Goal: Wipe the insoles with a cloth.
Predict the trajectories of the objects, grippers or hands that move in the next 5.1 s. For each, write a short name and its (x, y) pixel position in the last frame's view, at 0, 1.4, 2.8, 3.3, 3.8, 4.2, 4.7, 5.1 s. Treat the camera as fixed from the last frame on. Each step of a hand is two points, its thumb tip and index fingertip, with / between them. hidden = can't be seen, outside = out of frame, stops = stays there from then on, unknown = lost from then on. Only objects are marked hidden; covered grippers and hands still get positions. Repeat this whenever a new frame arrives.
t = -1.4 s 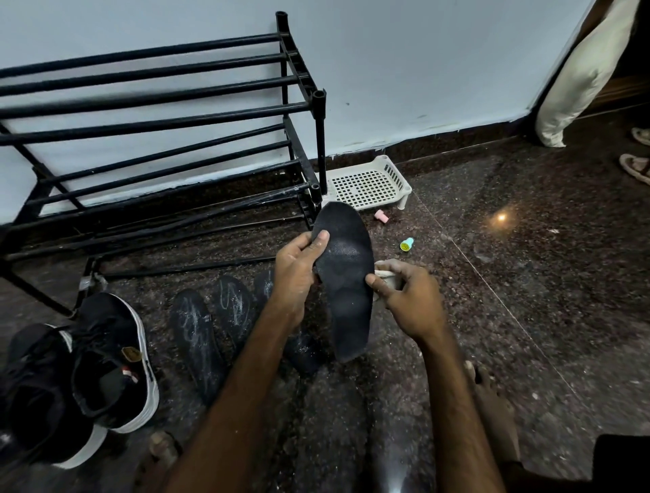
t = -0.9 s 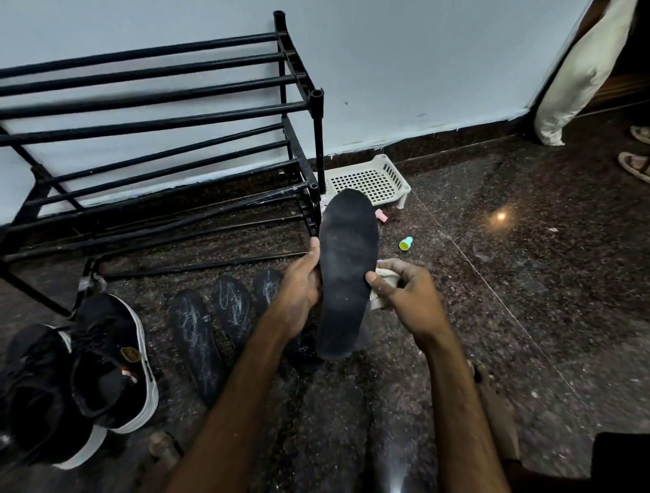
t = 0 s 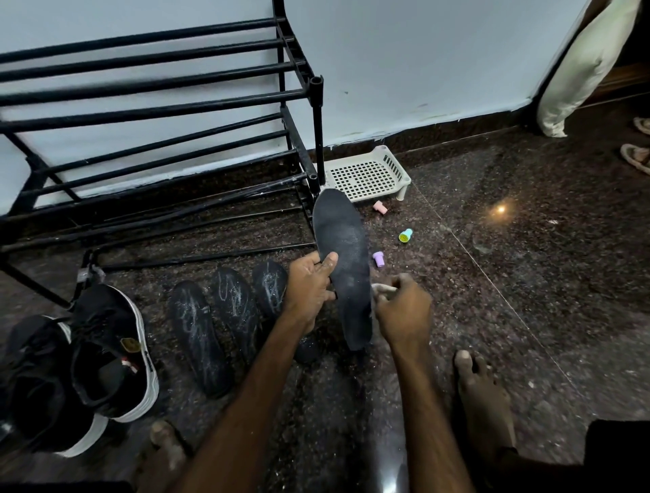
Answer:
black insole: (346, 266) (344, 259) (348, 284) (364, 287) (358, 278) stops
small white cloth: (382, 292) (376, 322) (376, 326) hidden hidden hidden (383, 303) (334, 323)
left hand: (336, 255)/(345, 255) (327, 249)/(335, 250) (329, 273)/(339, 276) (328, 292)/(328, 290) (284, 288)/(291, 287) (263, 306)/(261, 304) (279, 310)/(257, 310) (284, 315)/(275, 309)
right hand: (380, 292)/(387, 284) (369, 321)/(373, 317) (371, 300)/(374, 305) (383, 294)/(388, 303) (384, 286)/(391, 293) (384, 288)/(387, 294) (388, 291)/(388, 287) (328, 305)/(333, 305)

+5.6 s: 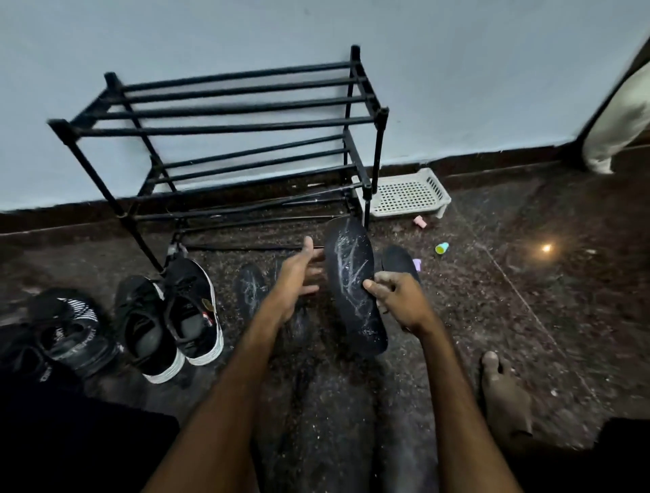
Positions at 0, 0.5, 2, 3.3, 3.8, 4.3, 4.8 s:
black insole with white marks: (354, 285) (346, 297) (320, 262) (350, 276) (328, 262) (331, 264) (326, 262)
small white cloth: (374, 311) (379, 310) (368, 261) (366, 313) (370, 321) (384, 311) (383, 307)
left hand: (316, 239)/(329, 254) (306, 221)/(358, 234) (278, 204)/(337, 204) (319, 216)/(378, 227) (290, 207)/(344, 207) (294, 206)/(349, 206) (284, 205)/(339, 205)
right hand: (363, 280)/(372, 298) (355, 285)/(356, 296) (383, 270)/(371, 258) (367, 304)/(359, 298) (378, 316)/(369, 313) (394, 304)/(383, 299) (391, 305)/(387, 307)

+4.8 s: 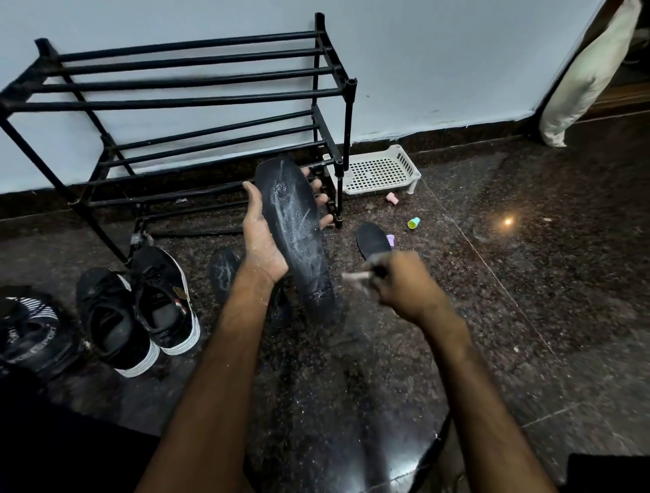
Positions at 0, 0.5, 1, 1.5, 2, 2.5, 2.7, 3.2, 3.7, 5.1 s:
black insole with white marks: (300, 237) (310, 244) (328, 255) (322, 251) (316, 250) (329, 266) (331, 270) (328, 268) (339, 284) (314, 263)
small white cloth: (359, 281) (361, 223) (359, 241) (358, 239) (354, 235) (391, 245) (380, 256) hidden hidden (353, 182)
left hand: (254, 181)/(310, 181) (273, 191)/(328, 193) (292, 198)/(348, 202) (282, 197)/(332, 197) (276, 195)/(328, 196) (299, 205)/(347, 211) (302, 210)/(348, 217) (303, 210)/(351, 221) (326, 219)/(380, 238) (284, 202)/(334, 208)
right hand: (367, 277)/(363, 280) (373, 231)/(365, 217) (366, 241)/(357, 231) (367, 245)/(357, 234) (365, 244)/(351, 230) (386, 244)/(393, 239) (375, 246)/(380, 247) (355, 270)/(359, 282) (336, 322)/(332, 320) (357, 189)/(357, 175)

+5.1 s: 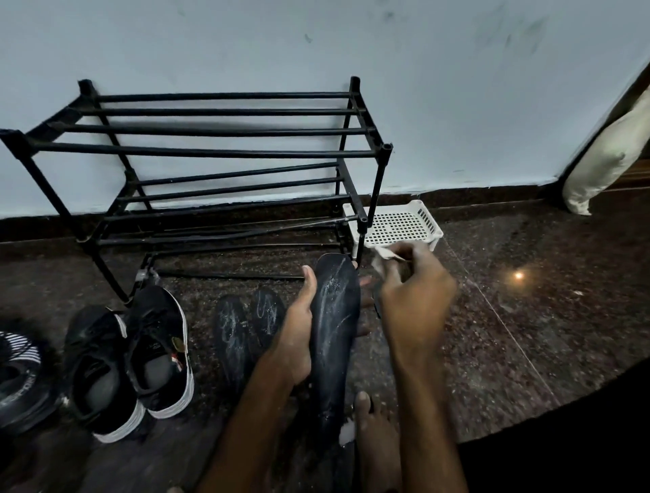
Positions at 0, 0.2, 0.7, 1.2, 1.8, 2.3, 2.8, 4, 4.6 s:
black insole with white marks: (333, 341) (332, 346) (331, 340) (344, 335) (333, 317) (335, 318) (316, 310) (301, 303) (299, 315)
small white cloth: (386, 256) (338, 256) (336, 260) (347, 225) (334, 239) (337, 204) (285, 213) (293, 278) (274, 260)
left hand: (307, 269)/(361, 278) (307, 265)/(360, 273) (300, 263)/(356, 269) (304, 239)/(373, 255) (264, 205)/(363, 217) (284, 211)/(362, 221) (256, 202)/(336, 206) (231, 208)/(308, 208) (227, 209)/(302, 210)
right hand: (389, 264)/(391, 248) (341, 268)/(339, 257) (340, 268)/(334, 257) (351, 234)/(349, 220) (342, 249)/(332, 232) (344, 213)/(337, 198) (299, 225)/(285, 206) (304, 281)/(287, 273) (277, 270)/(271, 256)

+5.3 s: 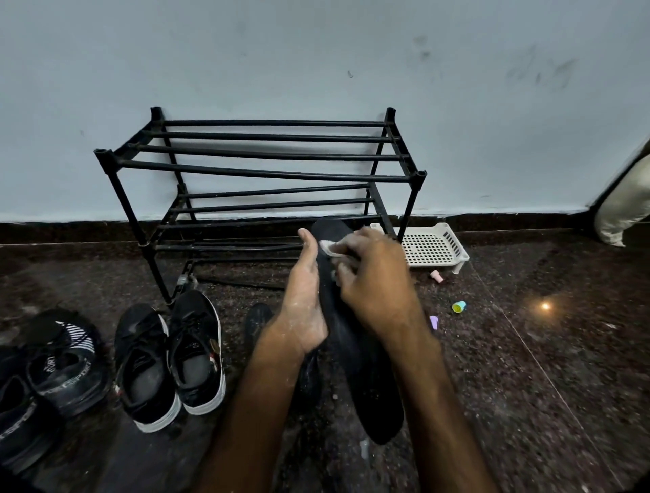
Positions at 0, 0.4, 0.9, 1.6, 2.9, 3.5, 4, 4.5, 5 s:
black insole with white marks: (352, 330) (350, 323) (338, 322) (344, 325) (350, 322) (350, 318) (353, 326) (347, 331) (355, 316)
small white cloth: (329, 248) (325, 238) (326, 290) (364, 298) (378, 243) (400, 240) (409, 243) (343, 308) (365, 280)
left hand: (304, 228)/(369, 249) (303, 227)/(364, 241) (292, 228)/(368, 242) (309, 240)/(368, 259) (329, 260)/(377, 273) (326, 260)/(367, 268) (327, 264)/(370, 273) (303, 264)/(361, 276) (317, 258)/(371, 272)
right hand: (339, 262)/(331, 249) (338, 251)/(330, 242) (331, 295)/(322, 288) (353, 291)/(355, 289) (384, 253)/(382, 242) (404, 256)/(402, 238) (416, 256)/(415, 234) (350, 316)/(341, 309) (371, 287)/(368, 281)

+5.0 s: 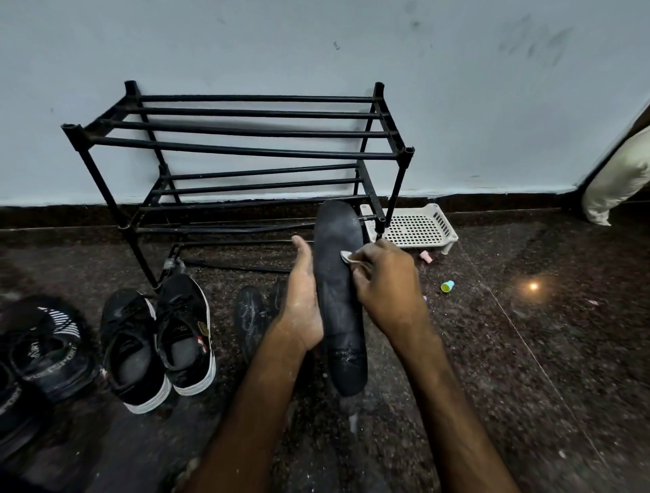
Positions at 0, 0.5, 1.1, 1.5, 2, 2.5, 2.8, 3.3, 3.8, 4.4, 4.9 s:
black insole with white marks: (339, 295) (334, 299) (352, 301) (346, 305) (344, 312) (348, 304) (339, 299) (335, 290) (321, 281) (330, 277) (326, 262)
small white cloth: (349, 258) (331, 276) (361, 217) (352, 207) (334, 239) (343, 258) (331, 274) (366, 274) (321, 293) (334, 277) (319, 275)
left hand: (300, 236)/(356, 251) (305, 237)/(361, 259) (325, 238)/(366, 254) (322, 241)/(366, 258) (323, 242)/(362, 260) (315, 241)/(359, 256) (311, 236)/(354, 256) (292, 242)/(340, 251) (281, 247)/(346, 255) (297, 252)/(354, 261) (294, 252)/(350, 260)
right hand: (355, 265)/(353, 260) (334, 283)/(331, 278) (368, 228)/(365, 218) (362, 215)/(356, 206) (348, 244)/(334, 233) (353, 263)/(347, 252) (341, 279)/(335, 269) (353, 265)/(357, 266) (321, 296)/(320, 292) (339, 280)/(338, 277) (318, 279)/(316, 272)

